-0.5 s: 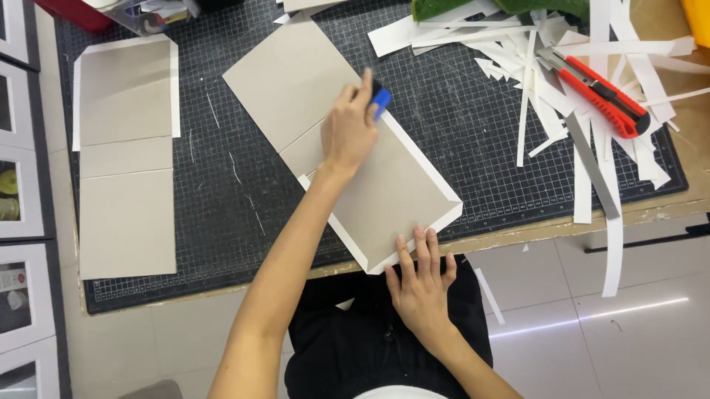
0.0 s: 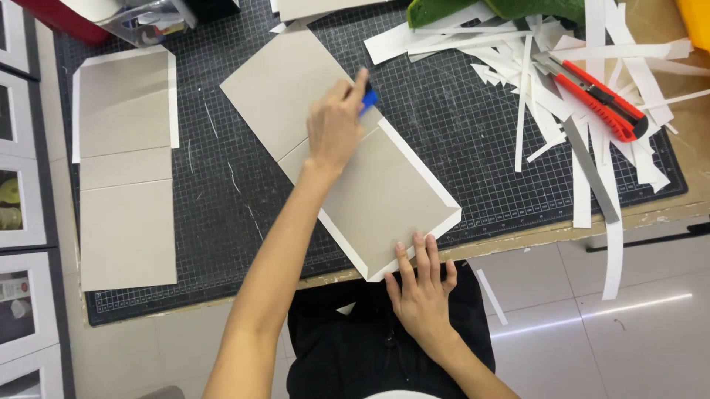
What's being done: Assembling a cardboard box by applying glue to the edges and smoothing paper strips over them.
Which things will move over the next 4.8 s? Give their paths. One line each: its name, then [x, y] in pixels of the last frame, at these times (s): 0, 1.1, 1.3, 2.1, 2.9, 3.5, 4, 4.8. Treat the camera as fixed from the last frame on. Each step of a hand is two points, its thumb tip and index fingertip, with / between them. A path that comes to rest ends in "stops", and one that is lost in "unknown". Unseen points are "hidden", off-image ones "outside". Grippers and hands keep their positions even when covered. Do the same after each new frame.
grey cardboard panel with white paper edges: [337, 152] [333, 148] [333, 145] [336, 150] [335, 146] [337, 146] [337, 144] [322, 177]
blue plastic scraper: [366, 99] [401, 142] [408, 150] [404, 147] [442, 170] [462, 188] [421, 211] [398, 289]
left hand: [356, 106]/[364, 72] [427, 180]/[433, 173] [393, 165]/[404, 152] [392, 149]/[398, 112] [423, 171]/[448, 143] [449, 181]/[473, 158] [419, 222]/[412, 186] [351, 280]/[347, 262]
right hand: [386, 273]/[398, 244] [387, 276]/[398, 247] [384, 272]/[397, 243] [384, 270]/[397, 242] [383, 271]/[397, 247] [380, 274]/[396, 254] [433, 265]/[418, 237] [397, 292]/[399, 270]

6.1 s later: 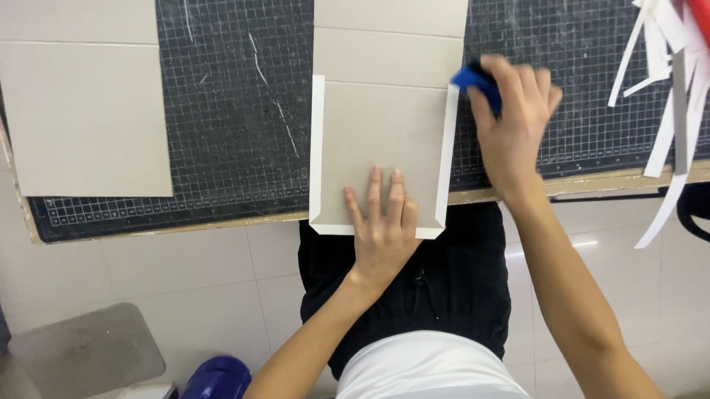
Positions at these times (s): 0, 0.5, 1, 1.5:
grey cardboard panel with white paper edges: [388, 75] [387, 75] [383, 46] [334, 29]
blue plastic scraper: [477, 84] [459, 79] outside [318, 314]
left hand: [405, 199]/[406, 204] [406, 203]/[406, 205] [426, 238]/[390, 186] [341, 241]/[326, 185]
right hand: [473, 96]/[483, 72] [459, 84]/[471, 65] outside [354, 313]/[319, 278]

